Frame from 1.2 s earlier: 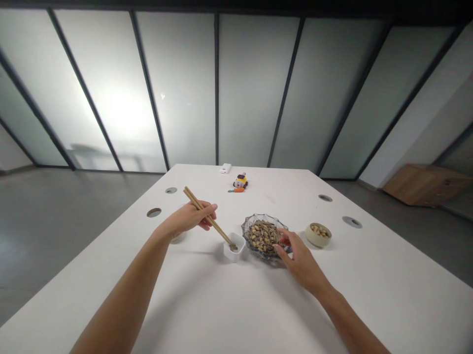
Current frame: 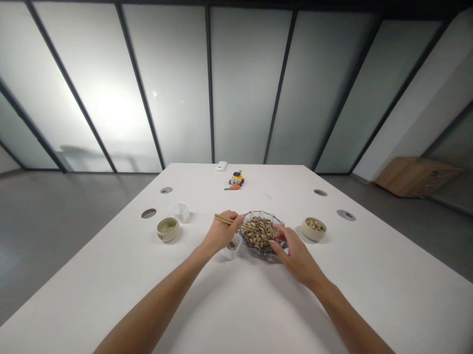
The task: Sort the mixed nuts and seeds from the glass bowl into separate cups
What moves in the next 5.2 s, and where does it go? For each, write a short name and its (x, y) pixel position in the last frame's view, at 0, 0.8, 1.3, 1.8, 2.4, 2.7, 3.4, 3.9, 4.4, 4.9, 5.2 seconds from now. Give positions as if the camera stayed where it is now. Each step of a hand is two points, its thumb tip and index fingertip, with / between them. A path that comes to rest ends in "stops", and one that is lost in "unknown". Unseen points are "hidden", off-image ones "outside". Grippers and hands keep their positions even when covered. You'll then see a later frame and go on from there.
pair of wooden chopsticks: (232, 223) (236, 223) (205, 209) (211, 207) (239, 224) (241, 226) (238, 223) (210, 217) (235, 217) (243, 227) (241, 227)
left hand: (243, 215)/(239, 229) (247, 216)/(242, 229) (219, 202)/(215, 216) (225, 196)/(225, 212) (256, 215)/(253, 230) (255, 217)/(255, 230) (245, 215)/(247, 226) (223, 204)/(219, 220) (248, 207)/(247, 219) (257, 220)/(254, 233) (255, 221)/(252, 236)
right hand: (272, 239)/(270, 227) (272, 239)/(270, 228) (272, 239)/(270, 227) (275, 237)/(273, 226) (282, 232)/(281, 222) stops

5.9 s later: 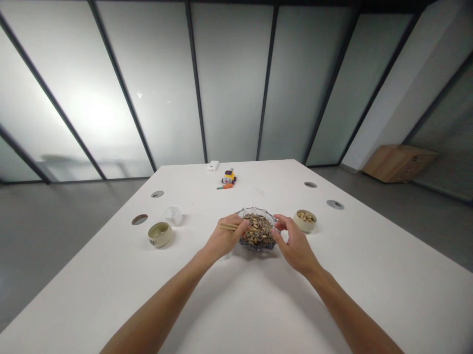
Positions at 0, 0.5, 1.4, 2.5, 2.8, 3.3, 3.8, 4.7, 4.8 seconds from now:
pair of wooden chopsticks: (237, 229) (230, 224) (239, 231) (242, 231) (240, 230) (242, 231) (228, 223) (201, 213) (208, 211)
left hand: (249, 221)/(246, 237) (242, 215)/(243, 229) (252, 224)/(248, 238) (253, 224)/(247, 241) (254, 224)/(248, 240) (256, 227)/(247, 243) (245, 216)/(241, 231) (217, 204)/(214, 219) (222, 202)/(222, 216)

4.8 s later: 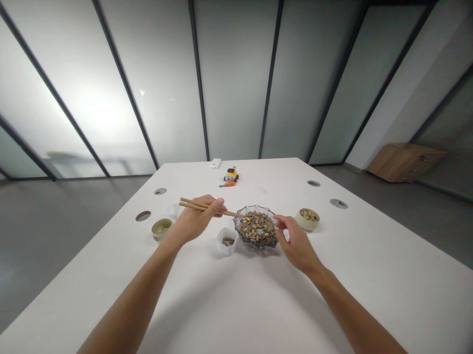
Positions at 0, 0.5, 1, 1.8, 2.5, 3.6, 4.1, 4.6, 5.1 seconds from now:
pair of wooden chopsticks: (211, 208) (237, 223) (236, 223) (233, 219) (235, 221) (236, 227) (215, 210) (198, 217) (218, 211)
left hand: (225, 200)/(225, 213) (250, 218)/(247, 231) (249, 217)/(245, 232) (242, 211)/(240, 224) (243, 215)/(246, 220) (248, 223)/(245, 233) (225, 207)/(223, 213) (207, 205)/(205, 217) (227, 198)/(229, 212)

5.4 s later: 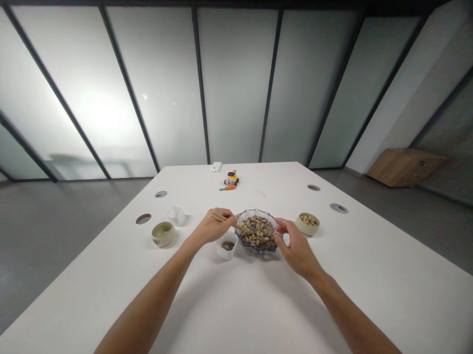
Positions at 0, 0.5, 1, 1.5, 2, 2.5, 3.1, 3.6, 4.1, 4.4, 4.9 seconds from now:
pair of wooden chopsticks: (230, 222) (230, 215) (227, 213) (223, 209) (225, 211) (222, 215) (225, 216) (251, 233) (291, 240) (296, 235) (295, 235)
left hand: (237, 218)/(233, 228) (235, 209)/(236, 219) (232, 206)/(233, 217) (228, 200)/(230, 208) (230, 203)/(230, 210) (229, 202)/(227, 218) (230, 208)/(232, 223) (257, 224)/(256, 237) (254, 230)/(249, 221) (243, 220)/(238, 215) (244, 227)/(243, 226)
right hand: (275, 232)/(272, 221) (274, 233)/(271, 222) (275, 233)/(271, 222) (275, 233)/(272, 221) (275, 233)/(272, 222) (275, 233)/(273, 221) (275, 233)/(272, 222) (262, 240)/(260, 227) (279, 223)/(276, 237) (281, 222)/(284, 231) (282, 222)/(281, 232)

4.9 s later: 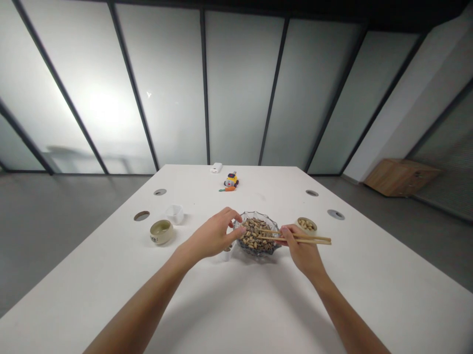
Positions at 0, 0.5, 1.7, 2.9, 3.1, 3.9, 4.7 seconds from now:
pair of wooden chopsticks: (293, 238) (297, 236) (301, 239) (278, 252) (279, 253) (265, 249) (237, 220)
left hand: (244, 228)/(242, 227) (245, 232)/(244, 230) (246, 236)/(245, 233) (285, 271)/(279, 256) (283, 269)/(276, 257) (265, 252)/(264, 247) (245, 220)/(245, 228)
right hand: (281, 224)/(279, 234) (284, 224)/(283, 231) (284, 224)/(283, 232) (269, 250)/(262, 243) (269, 250)/(262, 245) (265, 248)/(254, 244) (272, 235)/(269, 227)

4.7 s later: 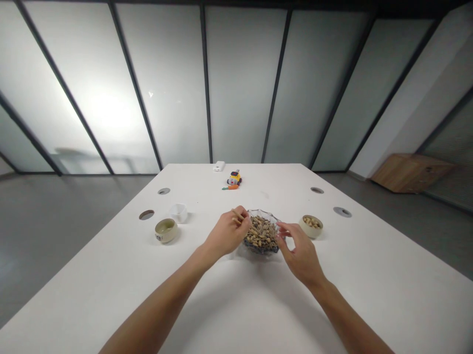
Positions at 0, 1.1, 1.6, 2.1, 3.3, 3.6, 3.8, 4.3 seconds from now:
left hand: (249, 219)/(249, 227) (260, 215)/(255, 234) (259, 212)/(254, 229) (251, 209)/(248, 225) (242, 208)/(243, 218) (241, 211)/(242, 223) (246, 215)/(245, 228) (243, 212)/(242, 224)

